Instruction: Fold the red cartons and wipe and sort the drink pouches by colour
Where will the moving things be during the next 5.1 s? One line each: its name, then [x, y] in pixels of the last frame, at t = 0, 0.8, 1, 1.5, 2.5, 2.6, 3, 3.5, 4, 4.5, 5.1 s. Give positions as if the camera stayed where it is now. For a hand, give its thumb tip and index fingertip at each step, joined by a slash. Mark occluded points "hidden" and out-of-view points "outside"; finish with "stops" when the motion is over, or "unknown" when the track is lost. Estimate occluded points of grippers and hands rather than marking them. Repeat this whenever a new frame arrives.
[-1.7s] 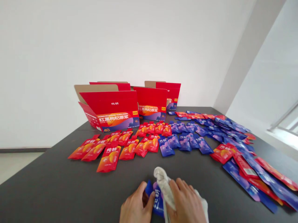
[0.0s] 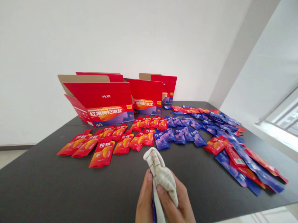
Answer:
white cloth: hidden hidden [218, 177] [236, 178] [236, 178] [236, 178] [236, 178] [236, 178] [236, 178] [236, 178] [220, 172]
blue drink pouch: [154, 204] [148, 189] [144, 170] [156, 162] [181, 158] [181, 154] [186, 153] stops
blue drink pouch: hidden hidden hidden hidden hidden hidden hidden hidden [229, 133] [188, 193] [170, 178]
left hand: [149, 176]/[154, 170] [149, 153]/[147, 160] [148, 144]/[142, 154] [157, 143]/[152, 149] [164, 156]/[169, 151] [166, 156]/[170, 151] [170, 168]/[175, 158] [168, 168]/[174, 159] [174, 159]/[175, 154] [191, 186]/[195, 189] [169, 161]/[170, 153]

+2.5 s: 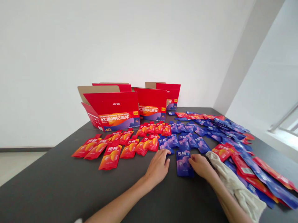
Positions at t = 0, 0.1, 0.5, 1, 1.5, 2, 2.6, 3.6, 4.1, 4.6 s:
white cloth: [237, 187] [237, 187] [237, 187] [237, 187] [237, 187] [237, 187] [224, 179] [202, 166] [190, 178] [182, 188]
blue drink pouch: hidden hidden hidden hidden [234, 139] [188, 196] [172, 181] [190, 195] [187, 189] [175, 181]
left hand: [168, 161]/[172, 156] [169, 161]/[174, 155] [173, 173]/[178, 163] [172, 172]/[178, 164] [177, 163]/[179, 158] [192, 188]/[197, 193] [172, 164]/[173, 157] [185, 172]/[189, 168] [180, 166]/[180, 153] [179, 164]/[179, 154]
right hand: [191, 159]/[192, 165] [190, 157]/[190, 162] [220, 141]/[221, 147] [230, 136]/[234, 134] [232, 131]/[231, 131] [200, 181]/[188, 177] [224, 183]/[229, 168] [205, 157]/[198, 153] [192, 177]/[184, 169] [185, 194]/[183, 180]

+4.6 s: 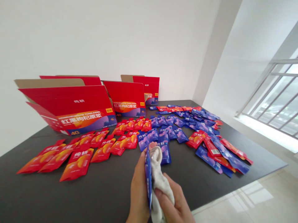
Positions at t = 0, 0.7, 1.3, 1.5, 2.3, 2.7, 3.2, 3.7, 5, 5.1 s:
white cloth: [159, 181] [198, 169] [203, 168] [203, 170] [198, 167] [205, 166] [210, 174] stops
blue drink pouch: [149, 177] [121, 172] [117, 174] [136, 161] [155, 128] stops
blue drink pouch: hidden hidden hidden hidden hidden hidden hidden [216, 139] [175, 169] [166, 187]
blue drink pouch: hidden hidden hidden hidden hidden hidden hidden [197, 125] [148, 167] [141, 180]
left hand: [151, 159]/[153, 149] [124, 155]/[117, 160] [120, 157]/[116, 162] [137, 145]/[133, 151] [157, 122]/[155, 122] [155, 121]/[153, 120] [194, 122]/[192, 119] [197, 125]/[194, 122] [169, 156]/[170, 148] [159, 166]/[161, 160]
right hand: [157, 188]/[158, 174] [197, 165]/[193, 158] [200, 164]/[197, 158] [201, 166]/[197, 163] [197, 169]/[195, 166] [201, 164]/[199, 162] [211, 130]/[212, 129] [211, 129]/[213, 128] [164, 144]/[167, 146] [155, 153]/[161, 154]

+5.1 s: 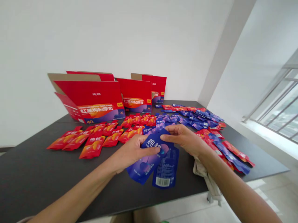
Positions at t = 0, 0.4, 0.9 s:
blue drink pouch: [167, 165] [145, 175] [142, 161]
blue drink pouch: [146, 159] [131, 167] [106, 172]
left hand: [162, 150]/[164, 146] [143, 153]/[145, 152] [117, 155]/[114, 150]
right hand: [159, 138]/[164, 141] [147, 150]/[151, 151] [143, 142]/[150, 144]

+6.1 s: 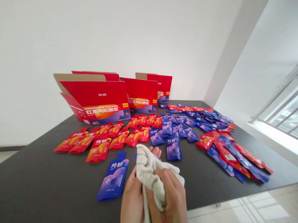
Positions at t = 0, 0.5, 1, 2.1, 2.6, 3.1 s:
white cloth: [154, 173] [158, 183] hidden [234, 155] stops
blue drink pouch: hidden [145, 168] [143, 187] [157, 157] [183, 123] [178, 122]
blue drink pouch: [114, 178] [114, 178] [114, 178] [114, 178] [114, 178] [113, 151]
right hand: [149, 188]/[147, 183] [161, 193]/[158, 189] unknown

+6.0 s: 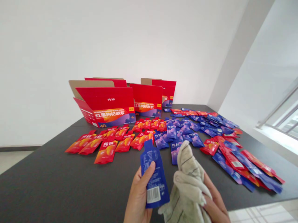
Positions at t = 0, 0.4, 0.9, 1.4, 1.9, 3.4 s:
white cloth: [187, 186] [166, 176] [166, 173] [176, 178] [186, 183] [152, 193]
blue drink pouch: [154, 176] [157, 174] [159, 179] [152, 172] [152, 184] [153, 181]
left hand: [155, 164]/[155, 162] [158, 171]/[166, 167] [159, 171]/[167, 166] [151, 166]/[155, 159] [151, 198]/[148, 169] [145, 198]/[151, 181]
right hand: [198, 188]/[188, 166] [166, 178]/[165, 162] [168, 184]/[164, 167] unknown

